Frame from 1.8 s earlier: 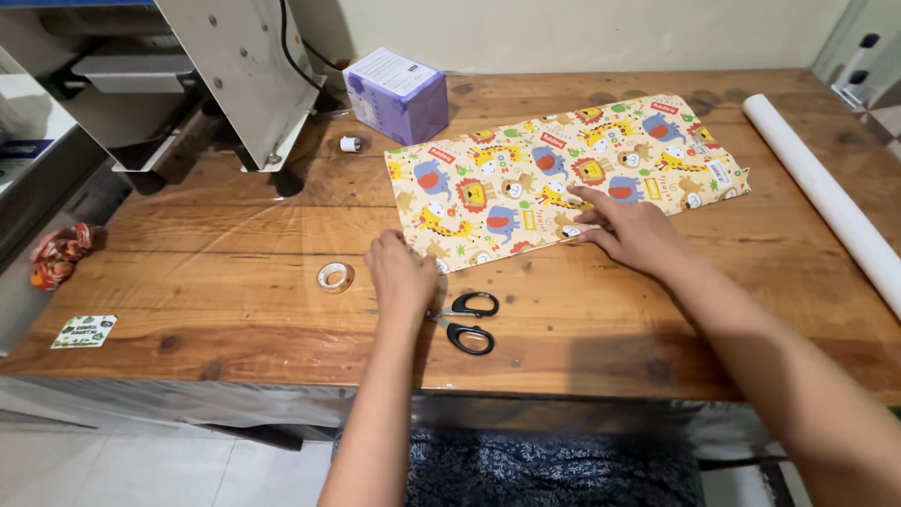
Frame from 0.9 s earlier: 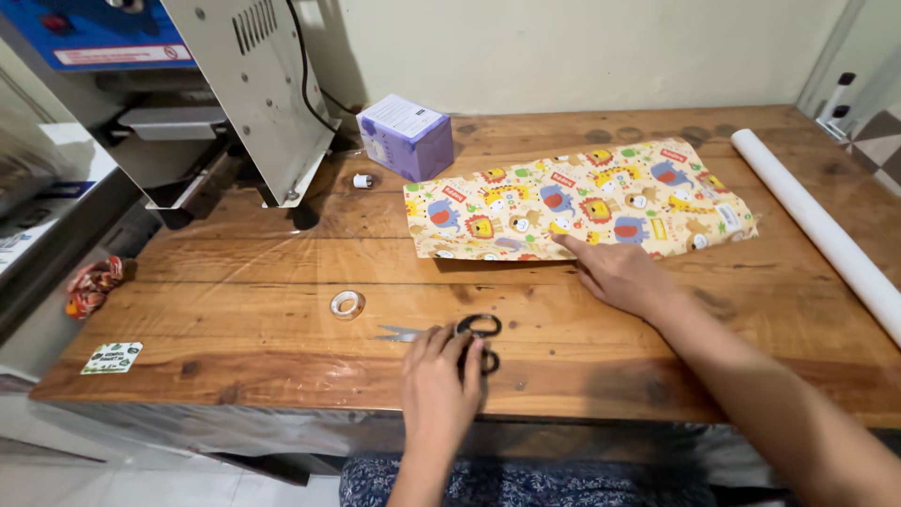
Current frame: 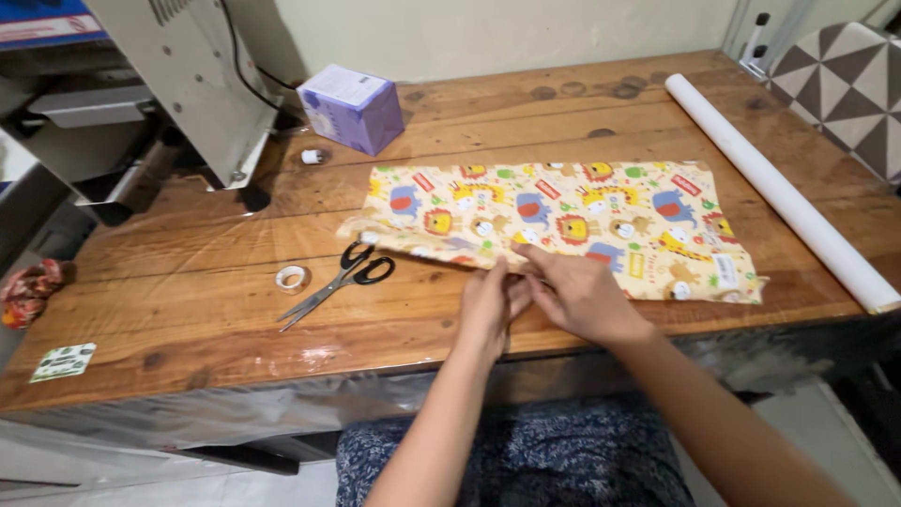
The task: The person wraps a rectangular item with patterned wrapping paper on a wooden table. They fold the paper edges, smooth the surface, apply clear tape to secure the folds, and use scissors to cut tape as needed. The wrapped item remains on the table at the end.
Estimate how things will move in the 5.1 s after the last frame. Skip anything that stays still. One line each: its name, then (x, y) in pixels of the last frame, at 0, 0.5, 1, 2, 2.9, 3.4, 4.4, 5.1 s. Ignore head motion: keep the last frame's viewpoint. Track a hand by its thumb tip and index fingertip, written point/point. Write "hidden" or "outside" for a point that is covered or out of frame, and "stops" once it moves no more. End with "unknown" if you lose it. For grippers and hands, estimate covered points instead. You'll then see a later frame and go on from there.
animal-print wrapping paper: (552, 225) (516, 213) (508, 207) (510, 202) (511, 204) (515, 206) (520, 212) (528, 222)
left hand: (502, 257)/(514, 253) (463, 248)/(462, 243) (578, 259)/(577, 253) (575, 252)/(574, 252) (573, 249)/(576, 251) (581, 252)/(582, 251) (505, 258)/(509, 270) (513, 266)/(517, 275)
right hand: (531, 280)/(522, 245) (672, 279)/(668, 248) (680, 279)/(683, 235) (692, 280)/(719, 241) (694, 272)/(724, 244) (654, 276)/(668, 246) (664, 270)/(677, 240) (558, 280)/(553, 253)

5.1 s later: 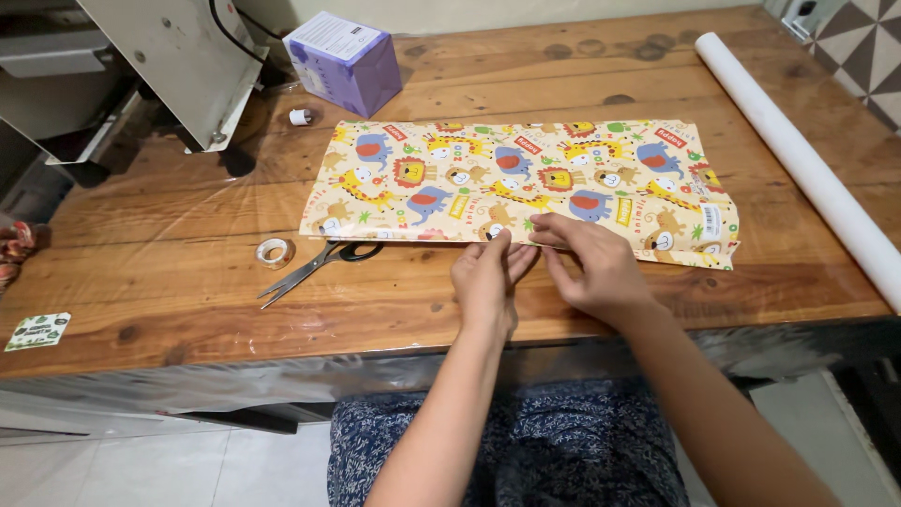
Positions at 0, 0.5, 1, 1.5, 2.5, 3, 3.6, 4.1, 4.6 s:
left hand: (501, 231)/(506, 241) (506, 235)/(515, 232) (517, 230)/(518, 218) (524, 228)/(532, 218) (520, 235)/(532, 229) (519, 236)/(530, 226) (518, 237)/(527, 231) (379, 253)/(362, 243) (359, 250)/(329, 247)
right hand: (545, 247)/(541, 218) (549, 246)/(552, 222) (579, 234)/(584, 220) (566, 243)/(570, 234) (551, 236)/(571, 216) (553, 234)/(578, 211) (541, 249)/(539, 196) (546, 260)/(541, 210) (537, 265)/(522, 224)

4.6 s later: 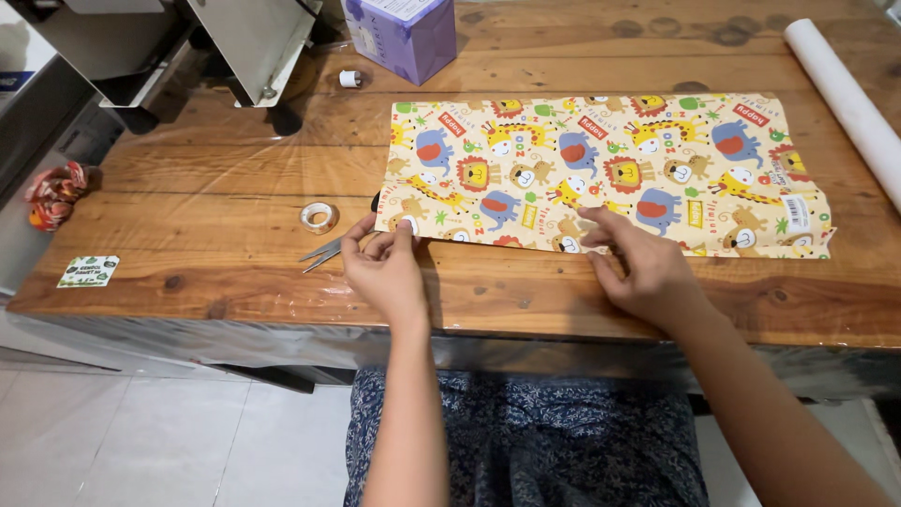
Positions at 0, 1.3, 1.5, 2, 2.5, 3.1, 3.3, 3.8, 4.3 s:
black-handled scissors: (336, 248) (336, 248) (336, 248) (336, 248) (334, 251) (359, 232) stops
left hand: (407, 223)/(376, 217) (400, 220)/(367, 219) (400, 236)/(388, 228) (418, 232)/(413, 220) (393, 238)/(386, 215) (368, 234)/(342, 222) (511, 248)/(517, 228) (560, 203)/(567, 164) (540, 155)/(546, 127)
right hand: (595, 254)/(586, 209) (586, 256)/(589, 192) (593, 260)/(586, 200) (599, 261)/(582, 202) (602, 260)/(590, 200) (601, 254)/(593, 198) (605, 255)/(594, 189) (610, 258)/(597, 184) (614, 255)/(597, 180)

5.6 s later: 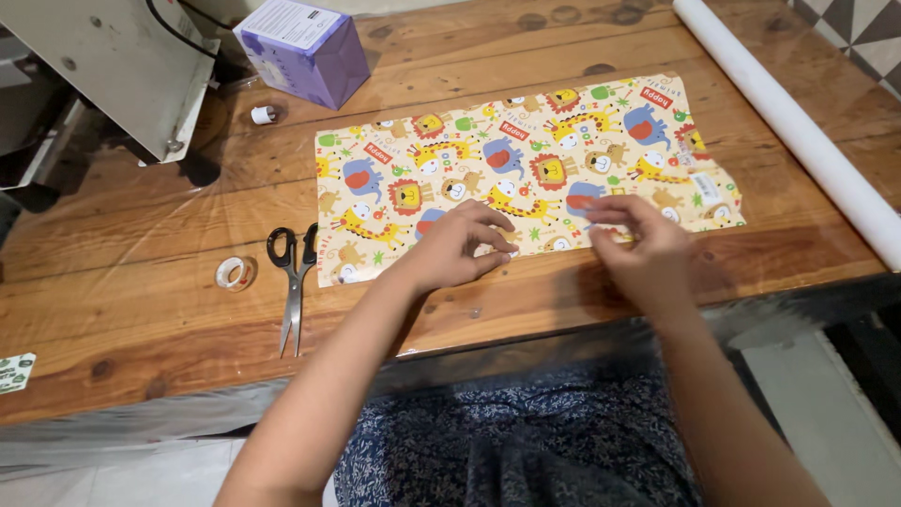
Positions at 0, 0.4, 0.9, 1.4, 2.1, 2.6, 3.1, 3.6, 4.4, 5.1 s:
animal-print wrapping paper: (518, 176) (516, 174) (514, 178) (518, 177) (524, 203) (517, 219) (532, 224) stops
left hand: (504, 262)/(512, 253) (504, 260)/(511, 253) (504, 264)/(499, 259) (511, 256)/(507, 249) (543, 281)/(543, 274) (521, 310)/(518, 301) (496, 319)/(498, 305) (475, 313)/(478, 300) (369, 329)/(322, 325) (345, 317)/(320, 311)
right hand: (595, 229)/(600, 205) (553, 251)/(561, 213) (566, 257)/(563, 206) (562, 248)/(559, 210) (592, 263)/(586, 220) (572, 296)/(571, 262) (587, 291)/(590, 255) (537, 304)/(531, 264) (518, 306)/(486, 264) (503, 309)/(481, 265)

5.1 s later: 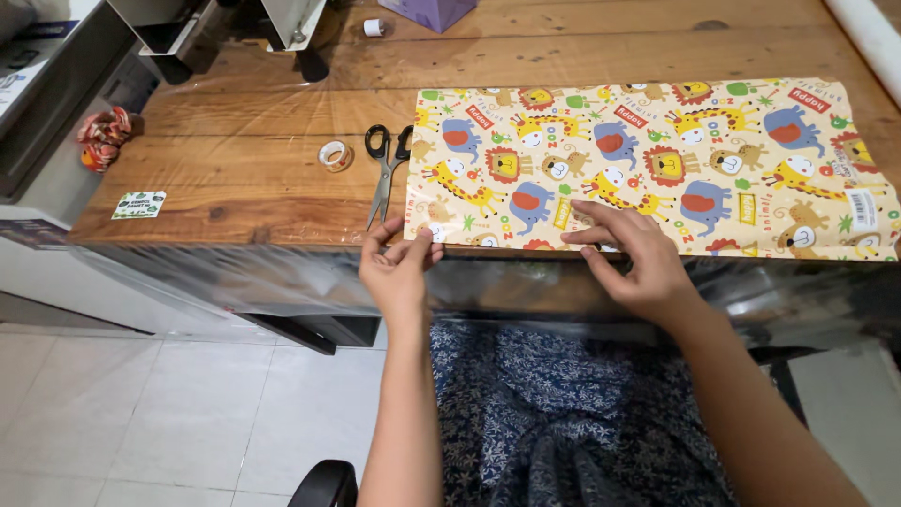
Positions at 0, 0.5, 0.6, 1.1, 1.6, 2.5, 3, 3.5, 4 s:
left hand: (424, 230)/(400, 221) (424, 230)/(403, 222) (422, 231)/(406, 223) (422, 234)/(410, 224) (423, 232)/(398, 220) (575, 270)/(583, 256) (578, 265)/(586, 255) (580, 270)/(594, 249) (603, 273)/(622, 249)
right hand: (587, 250)/(577, 200) (581, 264)/(577, 212) (586, 260)/(584, 211) (597, 258)/(597, 221) (603, 255)/(605, 226) (665, 259)/(702, 215) (691, 264)/(713, 233) (697, 256)/(719, 235) (708, 264)/(737, 239)

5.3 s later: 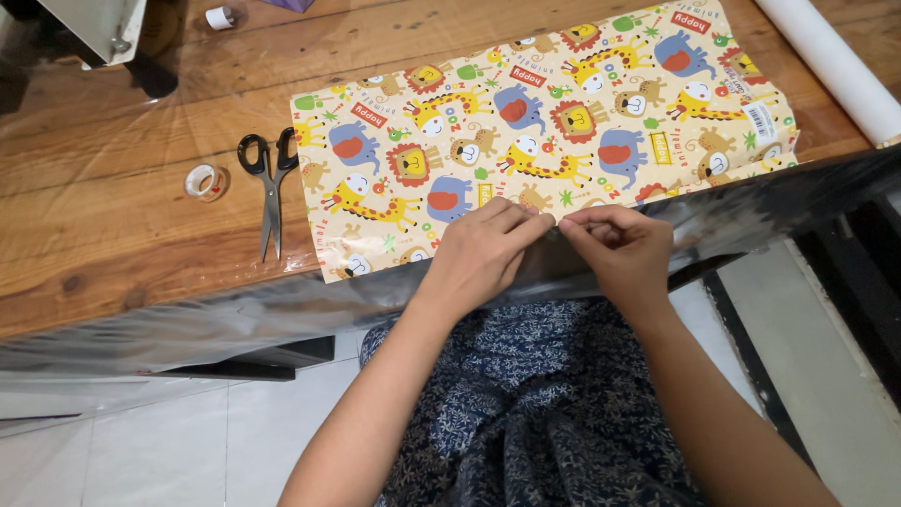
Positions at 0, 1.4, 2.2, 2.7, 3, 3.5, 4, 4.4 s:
left hand: (525, 242)/(548, 218) (530, 241)/(541, 221) (527, 248)/(541, 227) (522, 247)/(535, 227) (525, 246)/(534, 229) (513, 246)/(520, 232) (506, 245)/(517, 224) (513, 243)/(514, 225)

